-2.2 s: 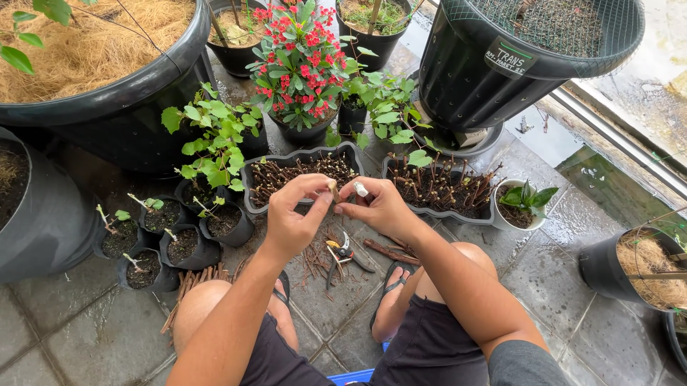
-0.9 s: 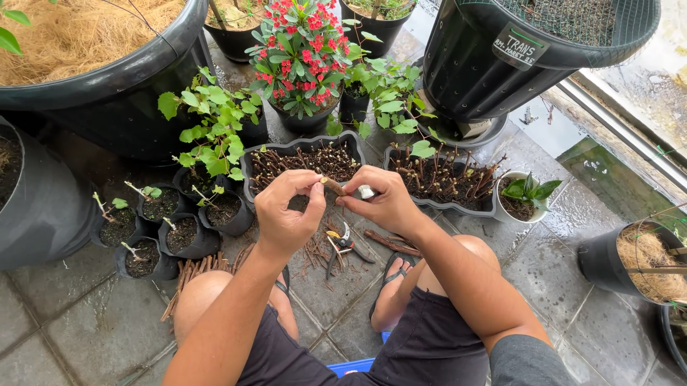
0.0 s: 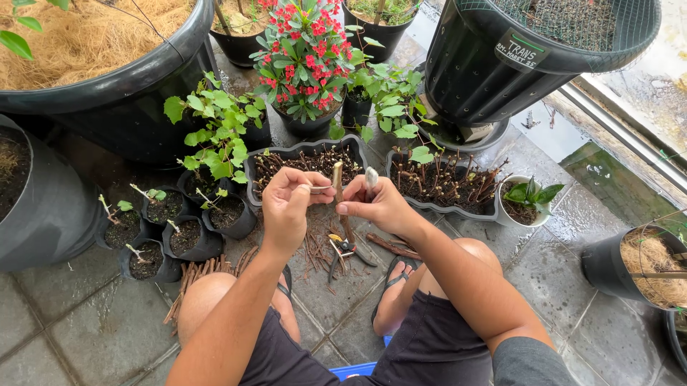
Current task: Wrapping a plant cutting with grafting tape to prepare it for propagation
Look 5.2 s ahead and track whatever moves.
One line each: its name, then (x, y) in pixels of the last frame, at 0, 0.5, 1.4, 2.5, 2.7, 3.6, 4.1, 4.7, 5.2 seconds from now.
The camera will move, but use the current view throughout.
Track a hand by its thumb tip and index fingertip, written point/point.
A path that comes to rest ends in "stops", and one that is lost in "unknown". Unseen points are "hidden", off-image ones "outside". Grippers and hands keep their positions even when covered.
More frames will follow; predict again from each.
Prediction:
brown woody plant cutting: (340, 198) (345, 193) (333, 196) (307, 162) (308, 158) (309, 158) (335, 181) (336, 166) (321, 153)
purple-handled grafting knife: (370, 182) (375, 177) (362, 191) (376, 177) (376, 175) (369, 178) (395, 162) (402, 159) (346, 182)
left hand: (310, 185)/(310, 189) (320, 180)/(325, 172) (319, 183)/(322, 181) (300, 155)/(301, 143) (317, 165)/(318, 150) (315, 167)/(322, 147) (337, 191)/(344, 169) (332, 177)/(338, 161) (317, 161)/(325, 153)
right hand: (337, 209)/(341, 201) (341, 202)/(343, 194) (333, 207)/(336, 199) (344, 194)/(346, 183) (346, 195)/(350, 183) (341, 201)/(345, 190) (360, 169)/(364, 161) (385, 148)/(387, 141) (354, 189)/(352, 187)

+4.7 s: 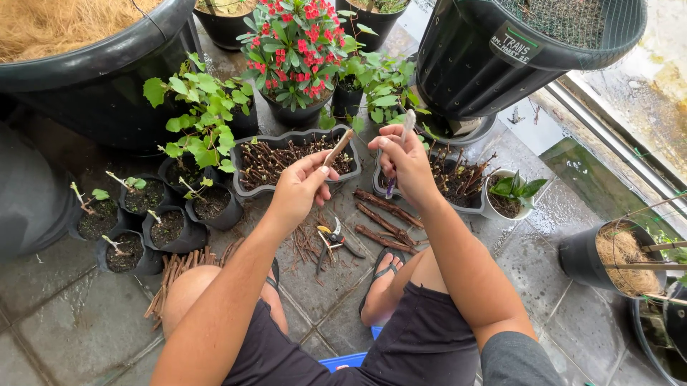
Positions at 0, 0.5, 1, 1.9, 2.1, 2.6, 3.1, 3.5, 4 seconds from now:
brown woody plant cutting: (331, 158) (315, 144) (312, 186) (308, 145) (297, 139) (282, 136) (322, 144) (331, 153) (298, 144)
black pruning shears: (334, 239) (334, 239) (334, 239) (329, 240) (325, 235) (343, 162) (352, 135) (353, 155) (330, 191)
purple-handled grafting knife: (400, 152) (337, 174) (329, 265) (331, 280) stops
left hand: (326, 169)/(333, 152) (311, 152)/(319, 144) (313, 191)/(313, 175) (308, 150)/(310, 144) (294, 142)/(300, 132) (281, 152)/(291, 140) (318, 162)/(333, 144) (333, 169)/(340, 145) (290, 156)/(309, 138)
right hand: (381, 140)/(383, 132) (345, 181)/(343, 178) (324, 270)/(325, 268) (337, 250)/(341, 246) (334, 247)/(337, 240) (351, 182)/(351, 166) (345, 155)/(367, 134) (346, 165)/(347, 147) (333, 202)/(315, 207)

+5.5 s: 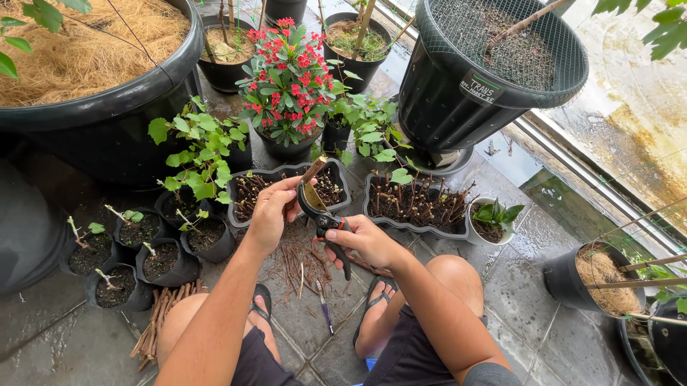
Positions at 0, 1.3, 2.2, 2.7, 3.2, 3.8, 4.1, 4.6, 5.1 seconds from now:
brown woody plant cutting: (305, 179) (294, 172) (291, 176) (299, 178) (296, 172) (292, 167) (290, 166) (289, 164) (305, 168)
black pruning shears: (325, 222) (349, 207) (360, 184) (336, 197) (330, 254) (339, 265) (328, 275) (339, 267) (339, 267)
left hand: (295, 193)/(312, 176) (294, 178)/(304, 176) (290, 179)/(296, 163) (308, 179)/(300, 162) (297, 173)/(295, 160) (294, 169)/(291, 155) (288, 170)/(289, 156) (287, 170)/(292, 152) (308, 169)/(312, 158)
right hand: (324, 237)/(327, 252) (341, 221)/(333, 224) (352, 192)/(348, 184) (328, 195)/(333, 191) (319, 253)/(339, 251) (328, 275)/(349, 271) (326, 251)/(332, 252) (292, 171)/(298, 162) (301, 184)/(309, 179)

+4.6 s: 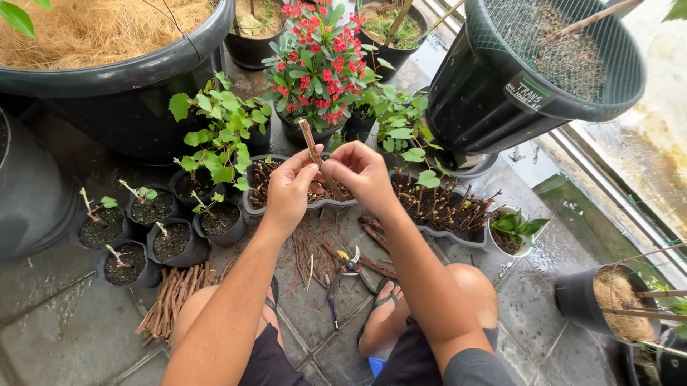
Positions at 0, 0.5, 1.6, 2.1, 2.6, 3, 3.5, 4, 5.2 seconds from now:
brown woody plant cutting: (319, 160) (336, 167) (330, 168) (335, 169) (324, 164) (324, 157) (320, 165) (314, 171) (326, 169)
left hand: (316, 166)/(322, 147) (339, 168)/(343, 156) (332, 164)/(331, 149) (340, 171)/(342, 158) (325, 161)/(326, 146) (323, 163)/(326, 141) (328, 165)/(324, 155) (318, 153)/(322, 167) (336, 172)/(333, 164)
right hand: (322, 168)/(328, 158) (330, 184)/(339, 179) (350, 200)/(351, 192) (340, 196)/(344, 193) (347, 198)/(349, 189) (347, 196)/(344, 193) (350, 198)/(348, 193) (344, 206)/(342, 201) (353, 196)/(363, 190)

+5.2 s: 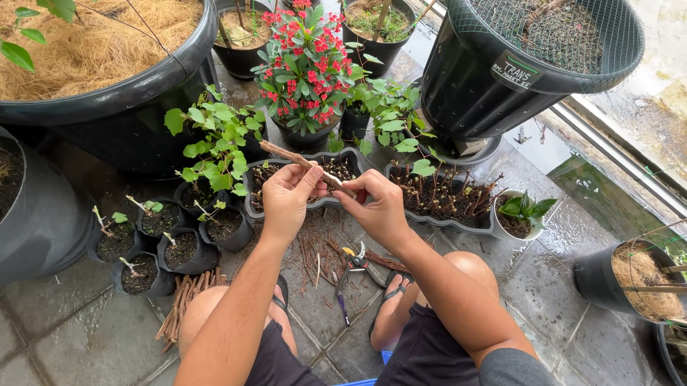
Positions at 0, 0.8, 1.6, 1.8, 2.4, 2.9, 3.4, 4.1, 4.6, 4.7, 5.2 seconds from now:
brown woody plant cutting: (308, 167) (315, 159) (319, 157) (317, 158) (314, 161) (312, 168) (317, 174) (315, 172) (310, 179) (308, 182) (314, 171)
left hand: (318, 169)/(317, 163) (291, 164)/(304, 175) (284, 161)/(285, 151) (281, 156)/(288, 153) (284, 158)/(287, 151) (278, 159)/(277, 154) (272, 154)/(273, 163) (281, 161)/(274, 158) (277, 156)/(272, 164) (266, 153)/(268, 164) (270, 155)/(277, 154)
right hand: (336, 192)/(344, 184) (344, 183)/(347, 179) (351, 177)/(354, 169) (351, 178)/(357, 169) (345, 181)/(350, 173) (344, 187)/(346, 178) (346, 189)/(349, 180) (345, 189)/(348, 180) (340, 196)/(345, 187) (340, 196)/(344, 188) (347, 188)/(350, 180)

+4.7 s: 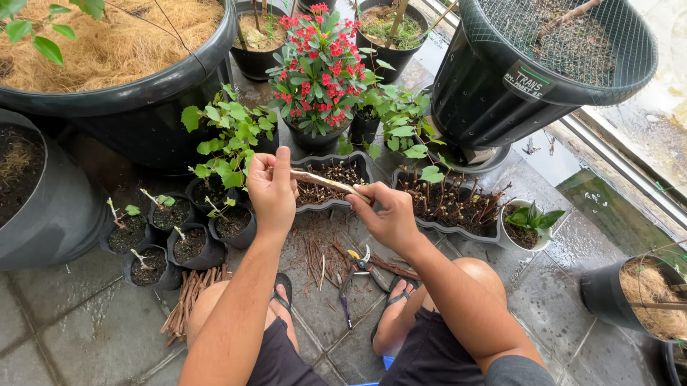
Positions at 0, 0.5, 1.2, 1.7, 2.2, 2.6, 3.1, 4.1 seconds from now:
brown woody plant cutting: (320, 180) (326, 169) (328, 171) (326, 170) (322, 164) (317, 170) (313, 171) (315, 165)
left hand: (280, 150)/(281, 162) (284, 152)/(291, 152) (287, 159)/(293, 157) (305, 158)/(314, 157) (316, 165)/(317, 151) (331, 172)/(333, 165) (327, 166)/(327, 166) (337, 175)/(335, 174)
right hand: (350, 196)/(355, 187) (358, 188)/(361, 180) (359, 190)/(363, 181) (354, 194)/(359, 184) (356, 184)/(348, 196) (350, 192)/(345, 202) (345, 198)/(342, 207) (345, 196)/(339, 203)

